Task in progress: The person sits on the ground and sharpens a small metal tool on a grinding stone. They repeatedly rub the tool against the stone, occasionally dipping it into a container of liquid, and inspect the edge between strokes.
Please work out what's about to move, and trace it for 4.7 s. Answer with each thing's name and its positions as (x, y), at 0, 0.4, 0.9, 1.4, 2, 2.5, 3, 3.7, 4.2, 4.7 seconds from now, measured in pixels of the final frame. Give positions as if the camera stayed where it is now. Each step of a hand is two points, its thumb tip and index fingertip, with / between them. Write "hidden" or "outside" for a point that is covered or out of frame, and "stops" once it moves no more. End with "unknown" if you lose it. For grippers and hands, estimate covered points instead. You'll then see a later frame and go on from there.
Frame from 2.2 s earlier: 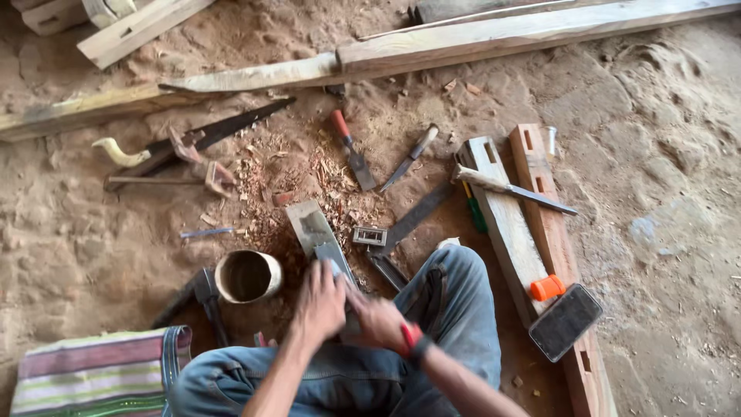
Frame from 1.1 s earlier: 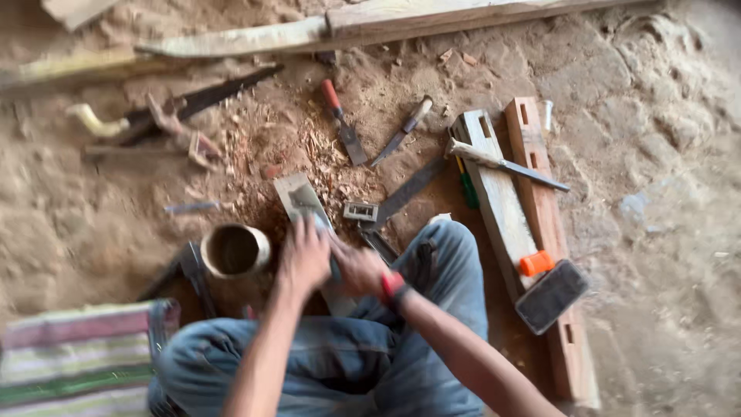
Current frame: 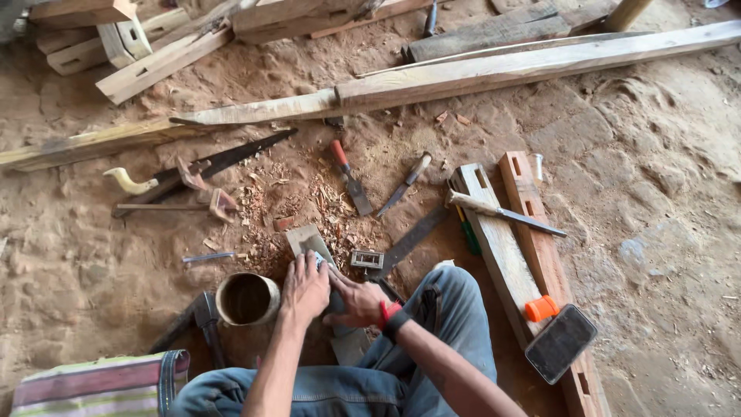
small metal blade in a sharpening holder: (318, 261) (324, 281) (321, 275) (319, 273) (313, 260) (312, 259) (312, 256) (332, 305) stops
left hand: (324, 284)/(323, 263) (328, 299)/(328, 282) (325, 296)/(324, 276) (324, 295)/(324, 278) (319, 282)/(319, 262) (317, 279)/(316, 260) (318, 279)/(317, 259) (330, 323)/(329, 299) stops
right hand: (327, 329)/(331, 269) (336, 344)/(334, 286) (330, 342)/(333, 280) (328, 343)/(332, 281) (326, 323)/(326, 269) (322, 322)/(324, 267) (323, 318)/(326, 266) (338, 372)/(340, 310) (331, 376)/(336, 309) (330, 372)/(338, 306)

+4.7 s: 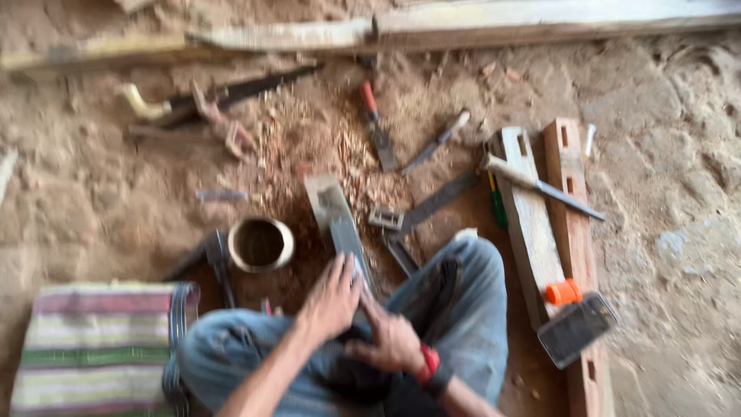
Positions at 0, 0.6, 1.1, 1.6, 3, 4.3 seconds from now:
small metal blade in a sharpening holder: (354, 269) (340, 248) (340, 245) (342, 241) (352, 260) (346, 222)
left hand: (351, 285)/(352, 261) (339, 268)/(342, 246) (339, 264)/(342, 243) (344, 256)/(343, 240) (355, 275)/(356, 252) (349, 245)/(351, 222)
right hand: (349, 333)/(361, 269) (335, 319)/(351, 255) (342, 311)/(350, 254) (341, 311)/(353, 249) (361, 323)/(363, 265) (360, 281)/(357, 227)

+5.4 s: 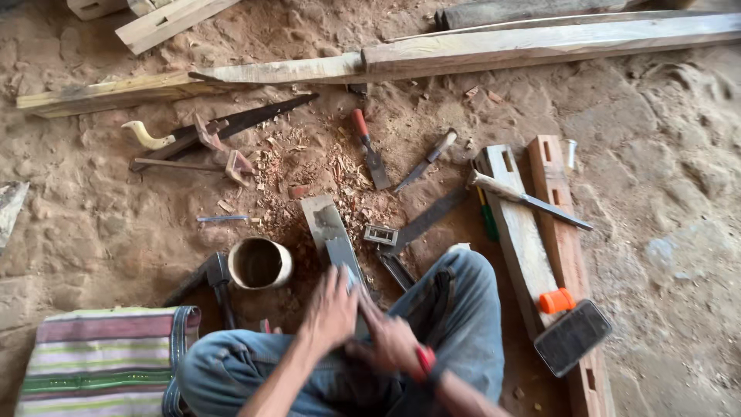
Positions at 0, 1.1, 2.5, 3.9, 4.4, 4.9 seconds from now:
small metal blade in a sharpening holder: (348, 279) (344, 272) (343, 280) (342, 247) stops
left hand: (350, 295)/(352, 275) (343, 288)/(346, 266) (344, 291)/(342, 270) (343, 270)/(344, 254) stops
right hand: (347, 342)/(360, 281) (341, 335)/(352, 277) (345, 338)/(353, 283) (348, 315)/(353, 259) (346, 309)/(349, 253) (349, 310)/(349, 253)

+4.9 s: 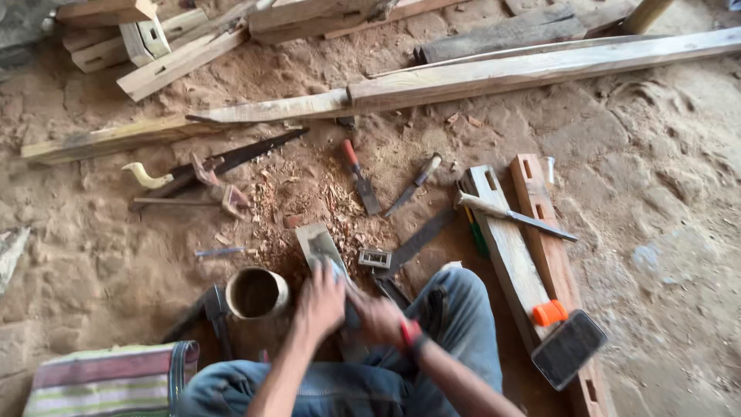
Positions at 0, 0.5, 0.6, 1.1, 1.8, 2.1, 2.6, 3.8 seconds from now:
small metal blade in a sharpening holder: (335, 272) (334, 278) (344, 306) (346, 306) (334, 268) (348, 309) (347, 311) (330, 264)
left hand: (338, 292)/(338, 278) (337, 300)/(338, 279) (343, 321)/(344, 298) (345, 323)/(347, 302) (338, 293)/(337, 272) (347, 331)/(348, 305) (342, 329)/(344, 305) (331, 282)/(335, 264)
right hand: (346, 337)/(343, 280) (346, 342)/(347, 285) (350, 371)/(353, 304) (352, 379)/(356, 314) (340, 334)/(344, 282) (356, 381)/(359, 314) (352, 377)/(354, 313) (336, 326)/(340, 274)

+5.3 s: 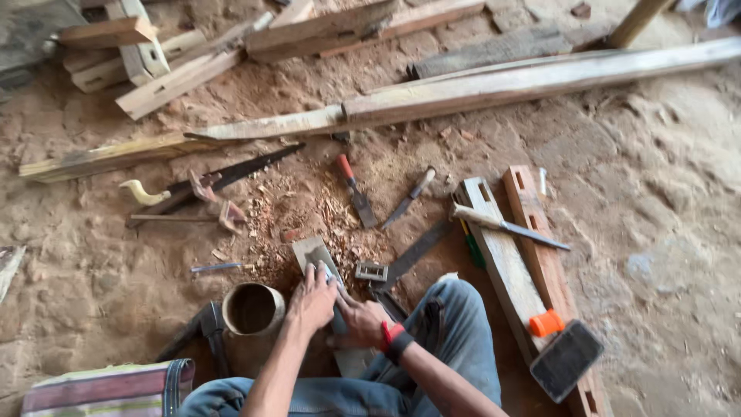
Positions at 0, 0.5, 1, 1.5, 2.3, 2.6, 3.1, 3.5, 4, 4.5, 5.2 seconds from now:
small metal blade in a sharpening holder: (325, 275) (322, 275) (321, 272) (322, 273) (341, 320) (322, 275) (322, 274) (324, 280) (329, 282) (332, 286) (340, 316)
left hand: (325, 300)/(330, 279) (327, 297)/(330, 275) (326, 292)/(328, 272) (326, 296)/(328, 272) (342, 334)/(343, 312) (332, 296)/(328, 274) (324, 293)/(327, 270) (326, 303)/(330, 282) (331, 309)/(332, 290) (332, 308)/(332, 286) (341, 340)/(341, 322)
right hand: (333, 342)/(336, 287) (329, 340)/(335, 286) (326, 335)/(335, 284) (328, 338)/(335, 286) (342, 389)/(354, 323) (336, 343)/(338, 291) (324, 338)/(334, 283) (332, 351)/(338, 294) (333, 359)/(340, 302) (340, 357)/(343, 300) (350, 394)/(352, 333)

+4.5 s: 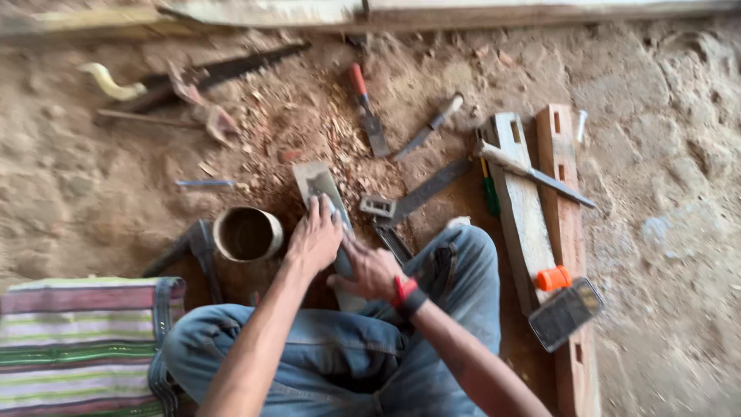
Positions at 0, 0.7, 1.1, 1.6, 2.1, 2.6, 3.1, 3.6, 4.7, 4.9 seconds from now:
small metal blade in a sharpening holder: (332, 212) (339, 244) (329, 207) (336, 213) (335, 220) (302, 183) (259, 222) (242, 211) (262, 213) (261, 212)
left hand: (330, 235)/(331, 212) (338, 267)/(338, 249) (332, 235)/(332, 220) (337, 242)/(340, 223) (337, 247)/(338, 228) (312, 186)/(307, 173) (215, 223)/(257, 206) (251, 216)/(233, 206) (258, 221)/(253, 214) (256, 220)/(252, 212)
right hand: (336, 284)/(343, 228) (345, 321)/(351, 263) (341, 286)/(347, 227) (340, 297)/(350, 233) (346, 301)/(346, 235) (336, 242)/(347, 185) (411, 207)/(402, 190) (402, 208)/(394, 193) (393, 214)/(388, 199) (393, 213)/(389, 198)

